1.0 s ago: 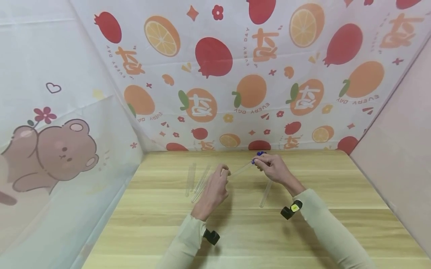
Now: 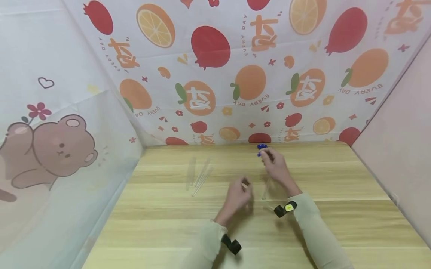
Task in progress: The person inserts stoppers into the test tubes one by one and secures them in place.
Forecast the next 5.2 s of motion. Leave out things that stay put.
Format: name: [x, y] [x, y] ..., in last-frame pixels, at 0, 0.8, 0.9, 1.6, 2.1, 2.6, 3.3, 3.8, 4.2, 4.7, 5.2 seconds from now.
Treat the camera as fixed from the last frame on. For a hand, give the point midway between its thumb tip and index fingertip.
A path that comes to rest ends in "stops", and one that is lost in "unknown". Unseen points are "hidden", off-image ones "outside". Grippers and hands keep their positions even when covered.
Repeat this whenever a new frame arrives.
clear test tube: [259, 202] hidden hidden [266, 205] [265, 188] [259, 188] [230, 188] [235, 171] [238, 169] [237, 165] [235, 164]
blue stopper: [260, 153] [278, 151] [277, 152] [276, 152] [274, 150] [269, 150] [263, 152] [261, 152] [258, 154] [254, 155] [250, 154]
left hand: [245, 191] [258, 212] [257, 211] [257, 207] [253, 189] [244, 174] [227, 163] [227, 171] [228, 175] [223, 173] [221, 171]
right hand: [249, 153] [269, 150] [269, 150] [268, 150] [265, 149] [260, 149] [254, 151] [252, 151] [247, 153] [245, 154] [240, 153]

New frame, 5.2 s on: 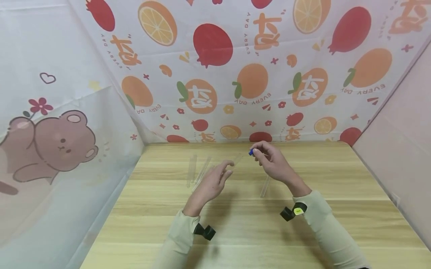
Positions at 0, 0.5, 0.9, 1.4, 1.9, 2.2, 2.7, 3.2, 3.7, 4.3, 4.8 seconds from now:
clear test tube: [236, 162] [235, 164] [234, 166] [233, 164] [233, 162] [232, 163] [234, 164] [234, 164] [238, 160] [240, 156] [244, 156]
blue stopper: [251, 152] [249, 155] [249, 156] [249, 155] [248, 154] [247, 156] [250, 155] [250, 149] [252, 145] [253, 142] [255, 140]
left hand: [222, 169] [220, 172] [216, 173] [214, 169] [212, 169] [211, 169] [210, 171] [217, 170] [221, 168] [225, 164] [230, 165]
right hand: [242, 152] [239, 154] [239, 156] [239, 156] [237, 154] [237, 156] [240, 157] [234, 150] [237, 145] [238, 142] [242, 140]

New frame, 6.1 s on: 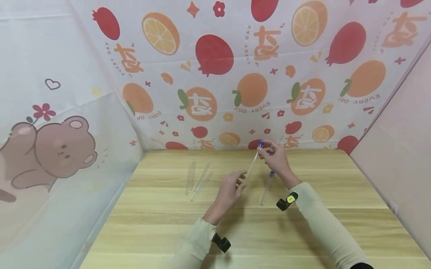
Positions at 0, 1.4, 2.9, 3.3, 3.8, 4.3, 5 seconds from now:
clear test tube: [252, 165] [257, 181] [261, 186] stops
blue stopper: [261, 144] [263, 162] [266, 170] stops
left hand: [235, 179] [242, 191] [245, 196] [244, 196] [244, 195] [234, 193] [209, 193]
right hand: [248, 145] [253, 161] [258, 169] [258, 169] [260, 166] [258, 156] [254, 156]

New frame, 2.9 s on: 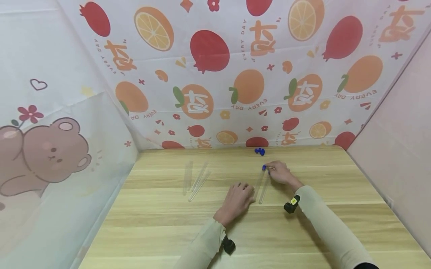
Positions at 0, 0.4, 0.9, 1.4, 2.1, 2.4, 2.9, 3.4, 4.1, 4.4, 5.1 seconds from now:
left hand: [243, 195] [243, 195] [242, 194] [232, 192] [207, 193] [199, 192] [186, 191] [180, 191] stops
right hand: [256, 167] [256, 167] [258, 164] [256, 154] [252, 154] [251, 155] [250, 154] [249, 159] [245, 158] [243, 158] [247, 160]

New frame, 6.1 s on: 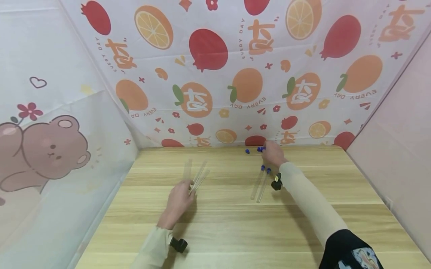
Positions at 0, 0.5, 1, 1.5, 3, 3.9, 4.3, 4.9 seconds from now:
clear test tube: [199, 183] [199, 183] [199, 182] [201, 183] [208, 185] [214, 177] [216, 175] [217, 173]
left hand: [182, 189] [181, 191] [182, 191] [187, 192] [189, 190] [199, 184] [201, 181] [202, 178]
right hand: [253, 151] [252, 149] [253, 147] [253, 149] [254, 150] [253, 145] [253, 142] [250, 141]

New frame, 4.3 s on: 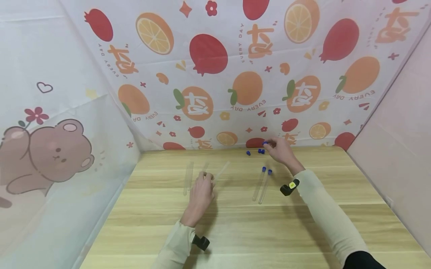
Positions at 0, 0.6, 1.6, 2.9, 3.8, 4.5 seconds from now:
clear test tube: [217, 176] [219, 174] [223, 169] [227, 168] [226, 164] [228, 164]
blue stopper: [265, 143] [262, 143] [249, 147] [242, 154] stops
left hand: [202, 183] [203, 179] [207, 174] [211, 174] [206, 170] [208, 171]
right hand: [254, 144] [250, 142] [238, 147] [232, 154] stops

